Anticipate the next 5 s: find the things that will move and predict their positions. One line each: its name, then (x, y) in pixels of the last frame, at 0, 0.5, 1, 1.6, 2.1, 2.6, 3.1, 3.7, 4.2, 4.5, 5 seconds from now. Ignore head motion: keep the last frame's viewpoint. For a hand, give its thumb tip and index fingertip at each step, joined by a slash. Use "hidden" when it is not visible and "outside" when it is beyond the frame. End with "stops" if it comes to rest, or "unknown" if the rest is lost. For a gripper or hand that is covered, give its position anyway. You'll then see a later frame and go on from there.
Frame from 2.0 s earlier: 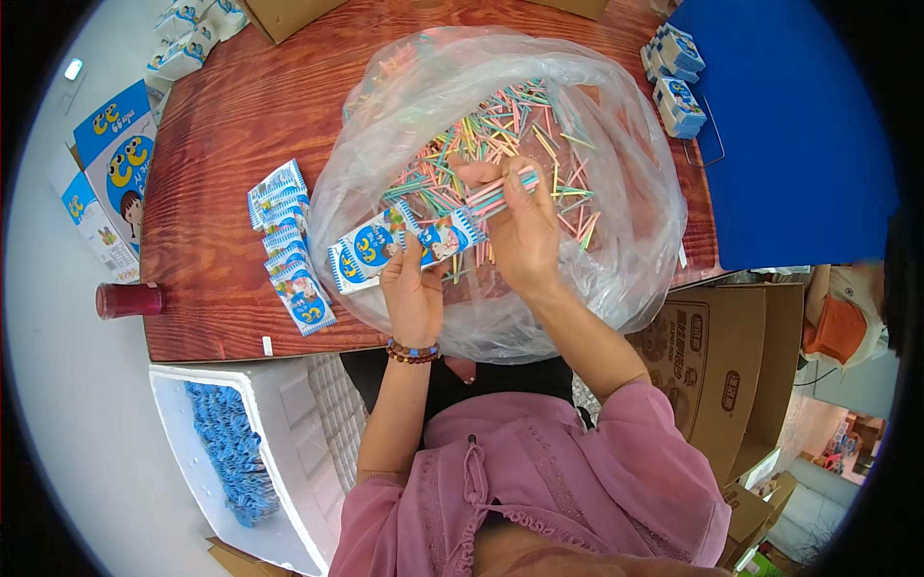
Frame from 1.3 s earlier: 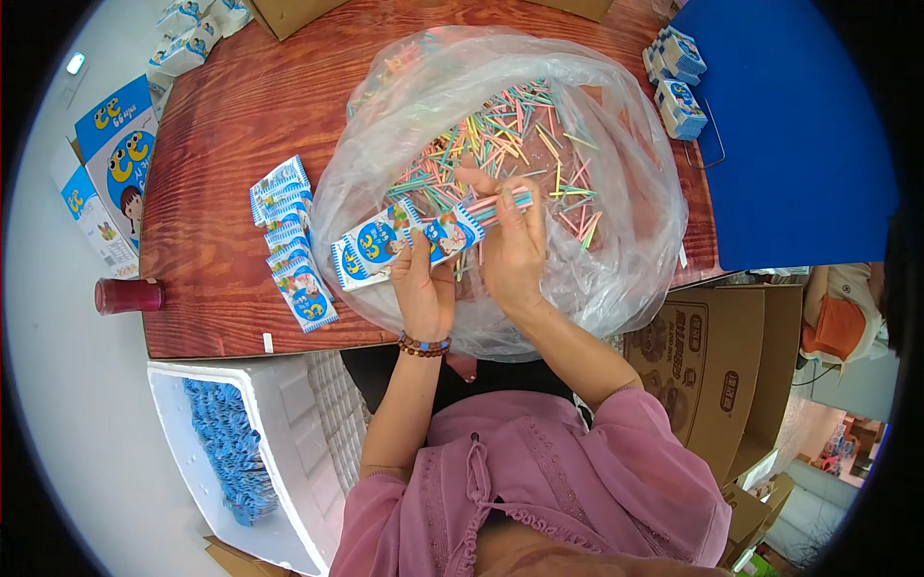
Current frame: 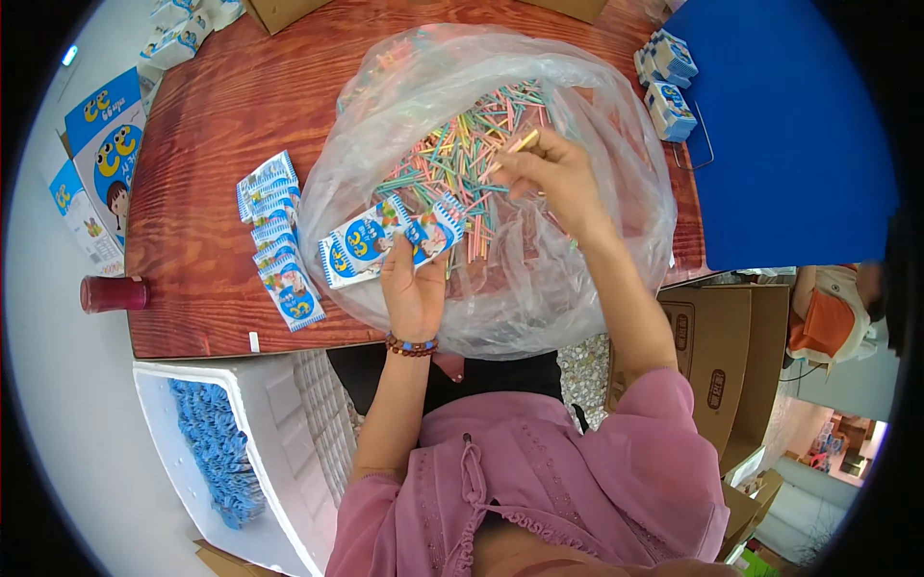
blue and white candy packet: (432, 232) (412, 231) (399, 221) (351, 271) (299, 287) (294, 266) (291, 288) stops
blue and white candy packet: (365, 238) (365, 238) (365, 238) (365, 238) (365, 238) (373, 229) (395, 266) (419, 281) (416, 252) (407, 233) (429, 124)
left hand: (397, 237)/(411, 217) (381, 239)/(397, 218) (368, 244)/(380, 221) (357, 278)/(348, 265) (326, 298)/(267, 289) (317, 278)/(269, 268) (375, 262)/(356, 244) (390, 269)/(390, 261) (378, 243)/(386, 236) (373, 217)/(389, 216) (394, 117)/(407, 122)
right hand: (510, 154)/(508, 157) (443, 229)/(438, 214) (431, 227)/(427, 218) (363, 258)/(370, 252) (298, 269)/(311, 263) (397, 214)/(392, 187) (414, 244)/(414, 238) (437, 267)/(447, 272) (441, 270)/(437, 251) (462, 155)/(452, 152) (494, 50)/(487, 43)

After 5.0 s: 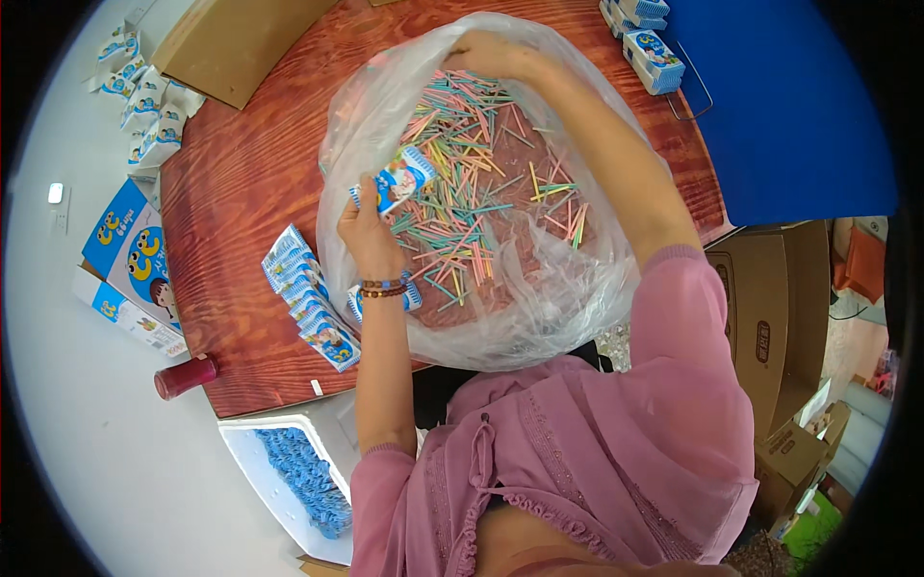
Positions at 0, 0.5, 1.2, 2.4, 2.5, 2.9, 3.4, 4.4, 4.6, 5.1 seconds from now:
blue and white candy packet: (396, 182) (378, 176) (409, 256) (434, 261) (428, 268) (415, 273) (401, 268) (391, 291) (386, 297) (354, 323)
bunch of colorful candy sticks: hidden hidden (478, 79) (477, 210) (470, 219) (449, 244) hidden hidden hidden hidden
left hand: (366, 179)/(381, 177) (345, 181)/(364, 179) (385, 254)/(392, 243) (406, 255)/(420, 249) (402, 258)/(416, 251) (390, 266)/(404, 249) (375, 272)/(391, 249) (362, 297)/(372, 275) (358, 304)/(367, 283) (346, 331)/(347, 312)
right hand: (443, 64)/(435, 57) (472, 62)/(471, 56) (479, 82)/(481, 78) (488, 191)/(473, 185) (478, 203)/(465, 196) (437, 249)/(421, 230) (477, 191)/(470, 188) (408, 264)/(401, 260) (382, 297)/(377, 294) (358, 317)/(353, 307)

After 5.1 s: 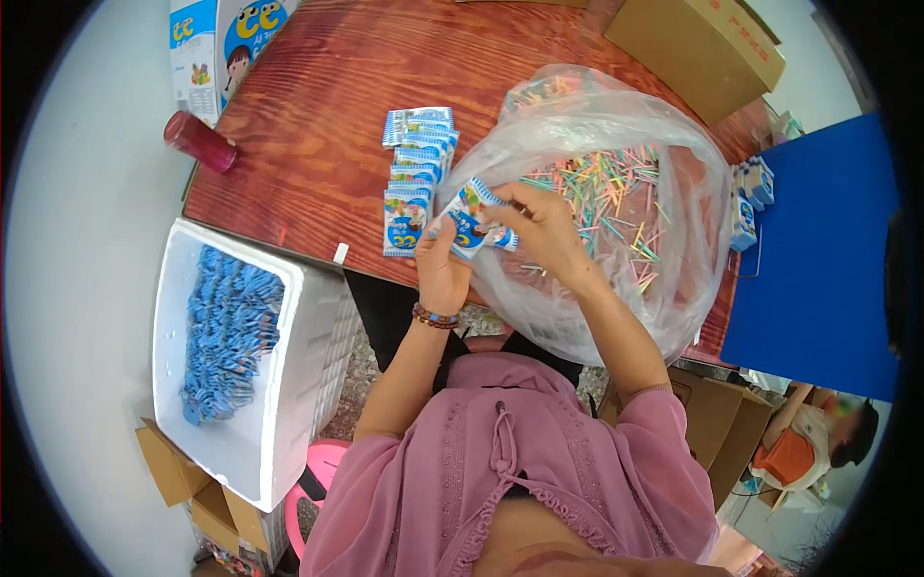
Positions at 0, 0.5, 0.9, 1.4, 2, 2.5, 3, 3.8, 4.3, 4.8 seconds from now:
blue and white candy packet: (469, 218) (408, 233) stops
blue and white candy packet: (500, 235) (500, 235) (485, 219) (495, 221) (501, 193) (519, 180) (532, 216) (531, 230) (540, 239) (519, 233)
left hand: (440, 220)/(452, 207) (415, 257)/(392, 236) (412, 260)/(386, 238) (478, 220)/(484, 191) (483, 197)/(475, 175) (484, 184)/(475, 157) (503, 204)/(504, 200) (493, 214)/(495, 209) (500, 220)/(506, 216) (482, 223)/(487, 221)
right hand: (487, 214)/(484, 204) (451, 200)/(453, 193) (503, 213)/(514, 208) (502, 215)/(513, 202) (518, 193)/(518, 192) (540, 180)/(535, 182) (539, 216)/(545, 226) (551, 226)/(547, 233) (555, 259)/(547, 251) (645, 165)/(642, 155)

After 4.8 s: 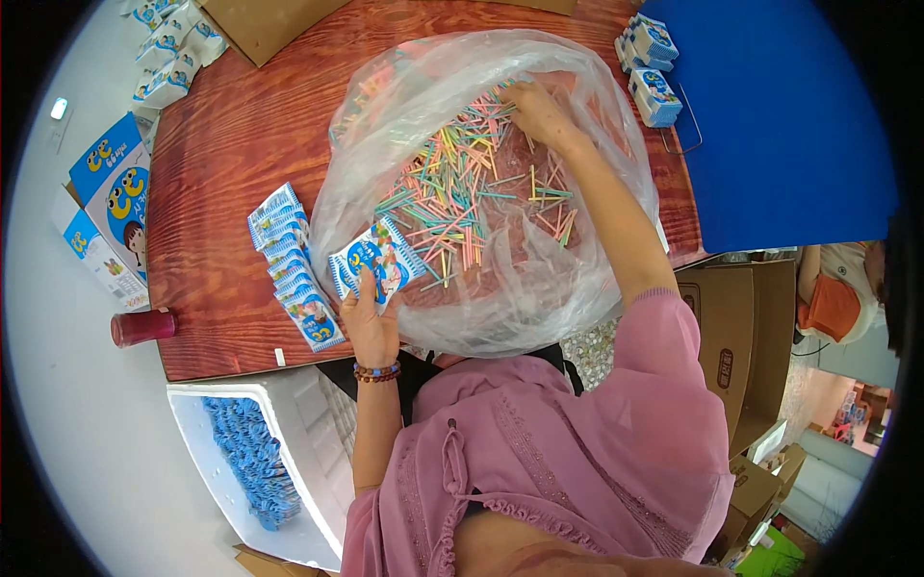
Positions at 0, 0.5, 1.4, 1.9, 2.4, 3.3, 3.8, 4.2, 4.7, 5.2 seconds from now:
blue and white candy packet: (390, 271) (383, 275) (393, 278) (414, 249) (409, 256) (400, 246) (389, 240) (382, 223) (379, 239) (374, 265)
bunch of colorful candy sticks: hidden hidden (515, 119) (492, 178) (455, 203) hidden hidden hidden hidden hidden
left hand: (364, 274)/(369, 267) (357, 273)/(370, 267) (365, 278)/(375, 269) (386, 255)/(394, 248) (378, 256)/(385, 246) (370, 245)/(376, 235) (362, 241)/(374, 228) (355, 238)/(372, 215) (354, 258)/(357, 240) (381, 280)/(354, 253)
right hand: (513, 101)/(505, 93) (474, 62)/(473, 52) (501, 117)/(495, 126) (480, 171)/(450, 180) (445, 199)/(426, 198) (426, 207)/(390, 194) (398, 224)/(374, 185) (396, 241)/(388, 202) (401, 239)/(392, 230) (383, 248)/(384, 248)

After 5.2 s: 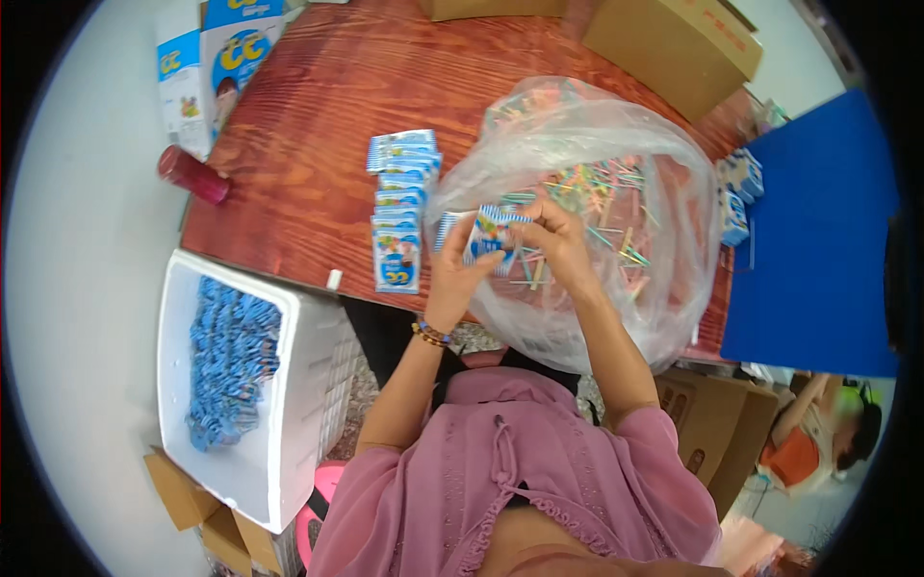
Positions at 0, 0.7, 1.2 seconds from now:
blue and white candy packet: (494, 237) (393, 266) (397, 260)
blue and white candy packet: (453, 229) (475, 231) (486, 221)
left hand: (491, 253)/(474, 219) (404, 285)/(375, 258) (437, 266)/(413, 236)
right hand: (515, 227)/(516, 227) (490, 213)/(497, 206) (525, 219)/(524, 216)

